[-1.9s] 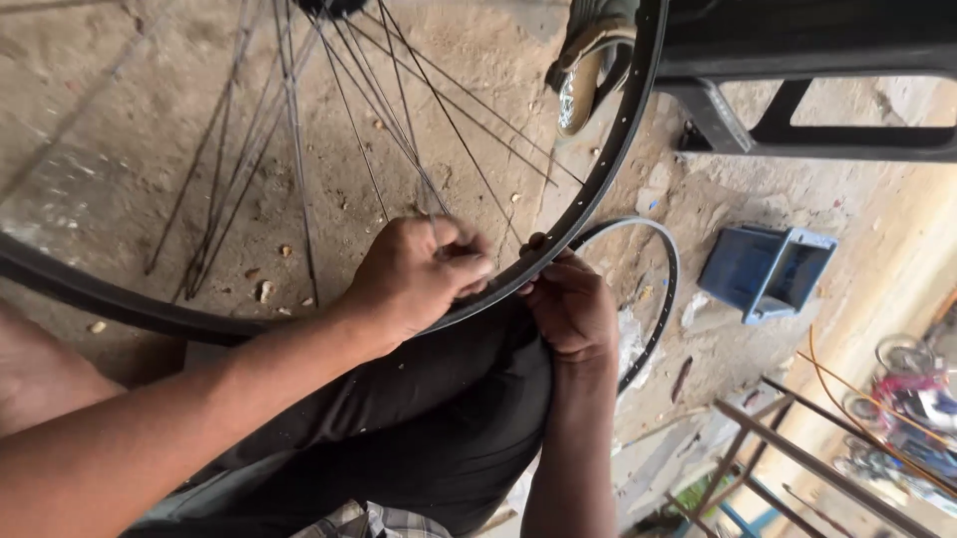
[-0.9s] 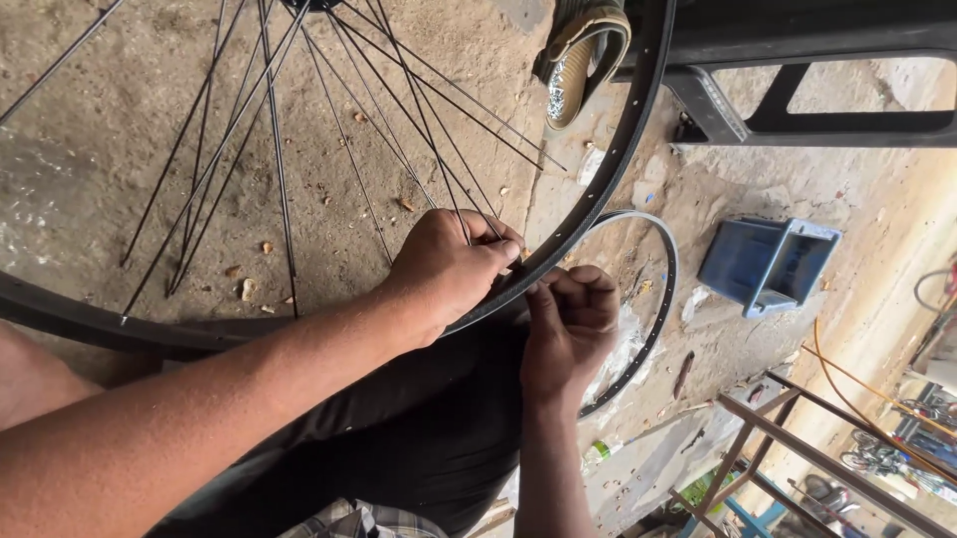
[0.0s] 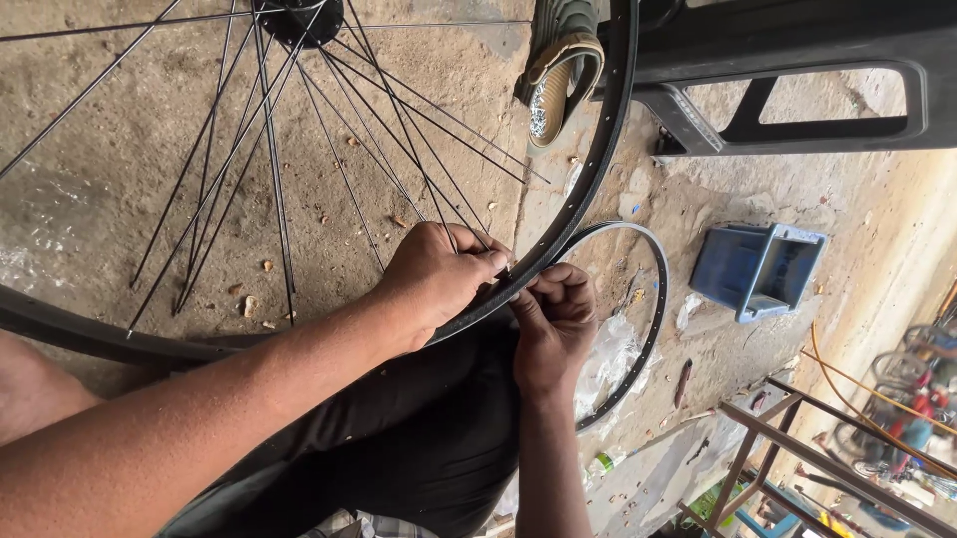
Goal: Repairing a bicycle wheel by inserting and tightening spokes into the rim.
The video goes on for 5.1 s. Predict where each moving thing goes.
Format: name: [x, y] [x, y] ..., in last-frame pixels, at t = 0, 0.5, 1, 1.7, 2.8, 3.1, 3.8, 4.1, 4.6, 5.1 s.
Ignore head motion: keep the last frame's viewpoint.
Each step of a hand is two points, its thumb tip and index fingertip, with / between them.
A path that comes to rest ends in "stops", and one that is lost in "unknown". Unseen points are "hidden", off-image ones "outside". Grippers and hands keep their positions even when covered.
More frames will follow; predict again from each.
black spoked bicycle wheel: [299, 30] [302, 25] outside [403, 51] [448, 153] [429, 147] [341, 70] [420, 76] outside [470, 45]
left hand: [506, 256]/[509, 264] [503, 264]/[462, 277] [505, 272]/[504, 272] [442, 303]/[436, 300] [469, 329]/[453, 334] [439, 306]/[417, 318] [294, 218]/[276, 217] [467, 271]/[459, 282] [534, 233]/[516, 252] [555, 230]/[533, 253]
right hand: [516, 288]/[544, 274] [515, 289]/[519, 280] [512, 288]/[513, 280] [454, 355]/[452, 349] [498, 402]/[506, 373] [487, 397]/[488, 367] [467, 335]/[460, 329] [520, 280]/[517, 269] [553, 364]/[549, 358] [582, 351]/[577, 324]

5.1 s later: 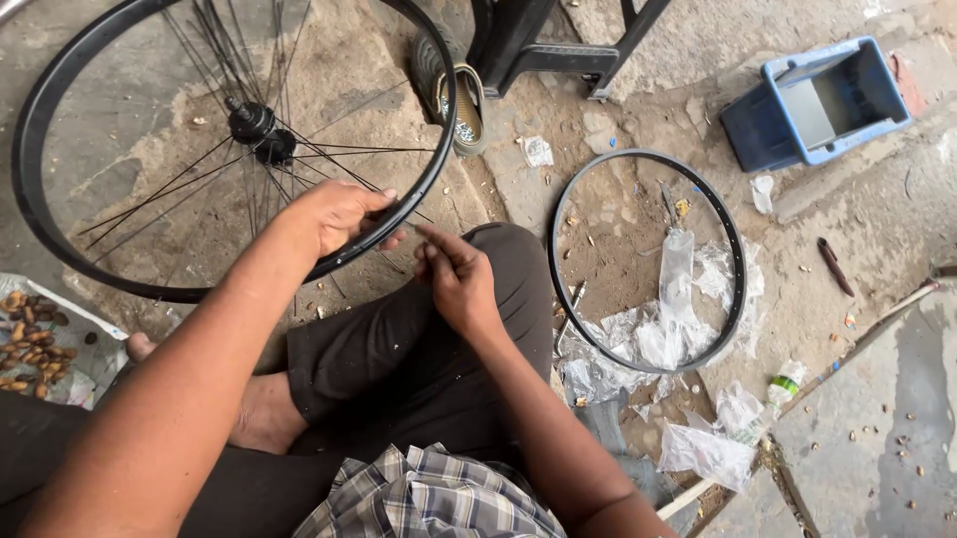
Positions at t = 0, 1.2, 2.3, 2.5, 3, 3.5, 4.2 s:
black spoked bicycle wheel: [254, 138] [258, 130] [245, 128] [251, 129] [252, 132] [251, 132] [233, 134]
left hand: [395, 192]/[399, 213] [401, 195]/[404, 216] [409, 205]/[411, 224] [408, 207]/[412, 224] [402, 194]/[408, 210] [406, 202]/[410, 215] [407, 209]/[407, 226]
right hand: [430, 246]/[416, 232] [415, 215]/[427, 206] [403, 225]/[401, 225] [402, 225]/[399, 223] [409, 222]/[405, 221] [403, 225]/[402, 224] [392, 230]/[395, 227]

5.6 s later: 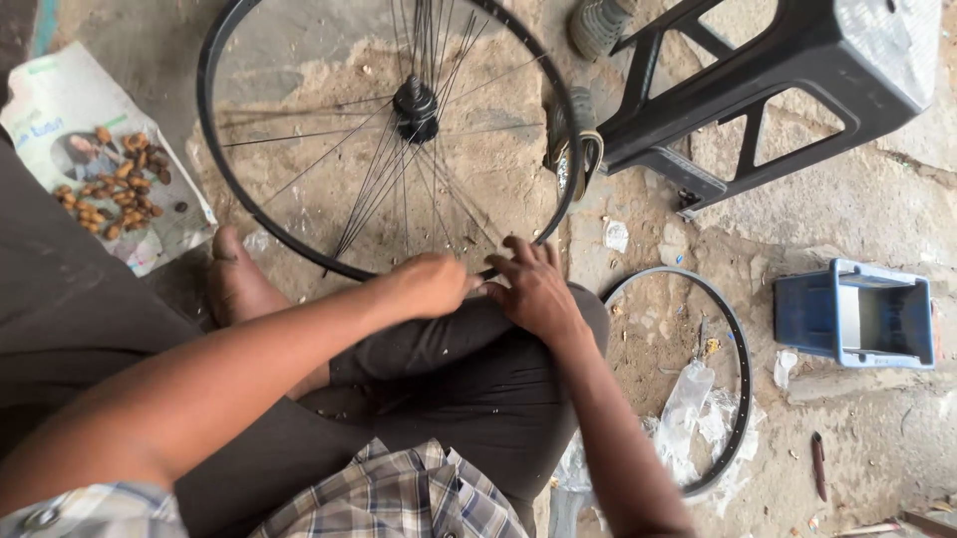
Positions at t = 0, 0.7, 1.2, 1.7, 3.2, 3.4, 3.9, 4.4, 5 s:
black spoked bicycle wheel: [407, 120] [409, 119] [407, 126] [401, 121] [401, 127] [411, 122] [420, 143] [413, 135] [406, 135]
left hand: [481, 285]/[453, 284] [315, 263]/[310, 257] [321, 256]/[332, 243] [317, 253]/[327, 228] [228, 174]/[238, 170] [230, 175]/[238, 173] [404, 195]/[411, 186] [426, 186]/[430, 195] [422, 183]/[427, 193]
right hand: [488, 282]/[493, 249] [382, 299]/[380, 275] [394, 294]/[390, 271] [415, 292]/[408, 277] [359, 311]/[351, 283] [357, 309]/[351, 281] [493, 181]/[496, 169] [454, 148]/[448, 151] [516, 201]/[513, 209]

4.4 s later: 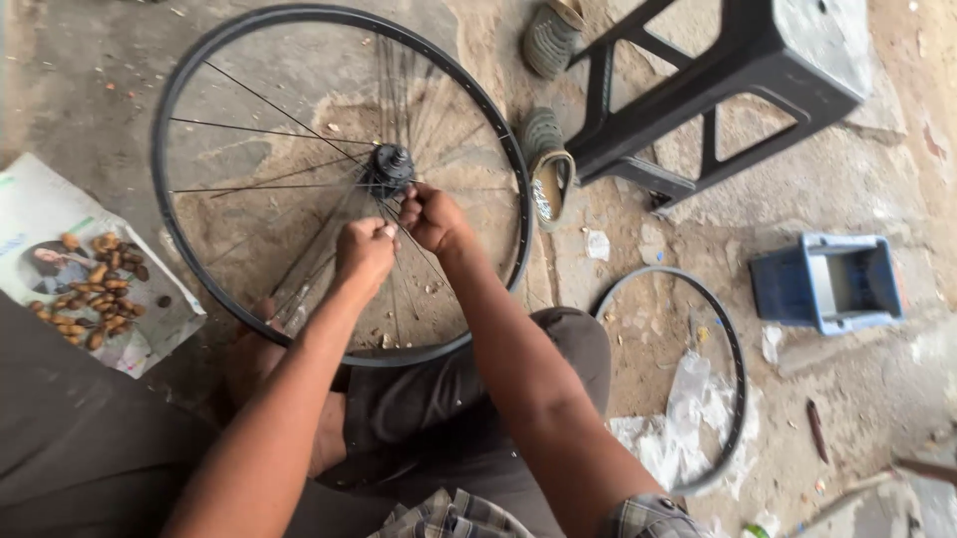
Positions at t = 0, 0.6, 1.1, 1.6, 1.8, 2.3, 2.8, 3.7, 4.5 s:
black spoked bicycle wheel: [374, 176] [367, 180] [341, 172] [337, 157] [347, 158] [384, 178] stops
left hand: [396, 226]/[401, 234] [391, 224]/[398, 233] [405, 267]/[411, 263] [379, 244]/[383, 248] [383, 243]/[386, 249] [423, 260]/[409, 245] [431, 396]/[433, 383] [453, 385]/[457, 377] [464, 377]/[473, 370]
right hand: [416, 179]/[411, 184] [487, 225]/[486, 233] [342, 345]/[330, 312] [81, 280]/[44, 269] [98, 256]/[87, 264] [427, 333]/[419, 345] [487, 413]/[472, 408] [491, 405]/[484, 401] [509, 409]/[509, 412]

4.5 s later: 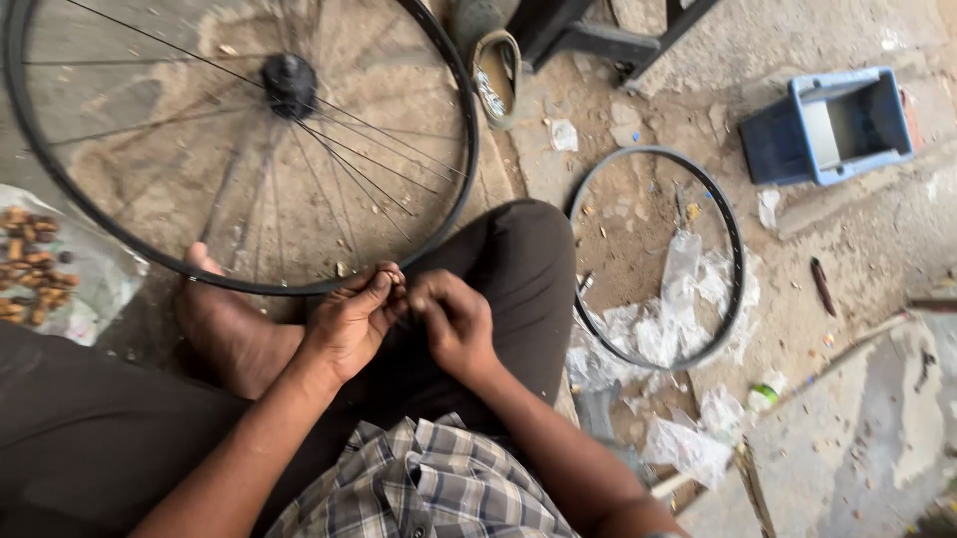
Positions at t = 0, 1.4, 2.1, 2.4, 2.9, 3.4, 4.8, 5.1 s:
black spoked bicycle wheel: [277, 93] [277, 93] [277, 93] [277, 93] [277, 93] [277, 93] [285, 104] [300, 118]
peanut: [398, 287] [418, 300] [419, 305] [420, 305] [428, 301] [429, 304] hidden hidden
left hand: [382, 277]/[391, 269] [415, 304]/[416, 283] [417, 312]/[415, 299] [416, 310]/[415, 301] [420, 305]/[425, 295] [419, 303]/[422, 258] [389, 231]/[375, 211] [385, 226]/[396, 219]
right hand: [418, 296]/[418, 299] [443, 279]/[410, 288] [431, 296]/[415, 287] [428, 301]/[414, 284] [431, 302]/[423, 284] [428, 304]/[417, 288] [449, 220]/[450, 205] [430, 240]/[430, 228]

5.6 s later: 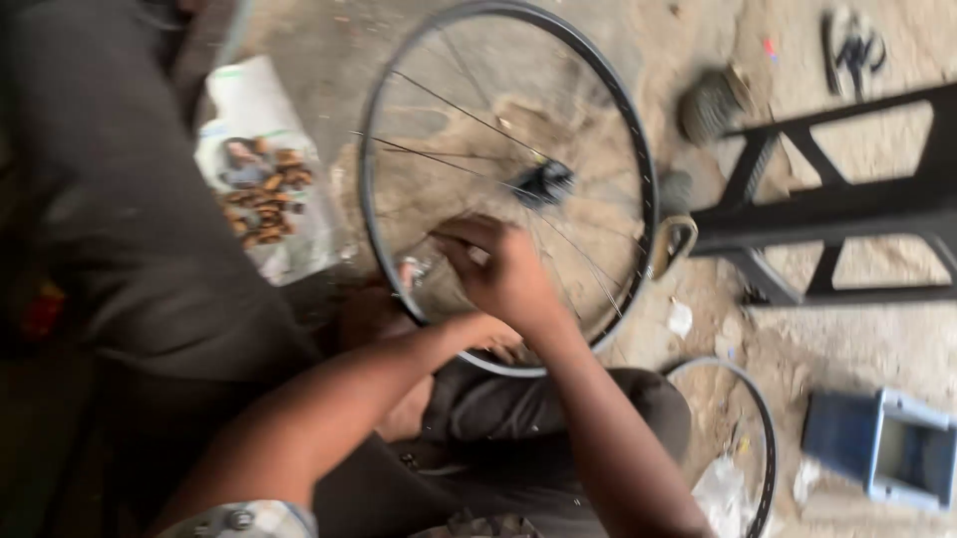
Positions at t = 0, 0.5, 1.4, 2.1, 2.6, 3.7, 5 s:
black spoked bicycle wheel: [526, 185] [557, 208] [546, 205] [518, 221] [527, 214] [547, 190] [609, 244]
left hand: [527, 343]/[539, 347] [503, 315]/[513, 315] [539, 348]/[542, 357] [551, 346]/[556, 359] [552, 344]/[553, 353] [585, 329]/[579, 341] unknown
right hand: [440, 246]/[436, 230] [339, 198]/[317, 191] [655, 273]/[654, 274] [675, 269]/[669, 269] [722, 255]/[716, 246] [593, 373]/[599, 370] [570, 388]/[577, 384]

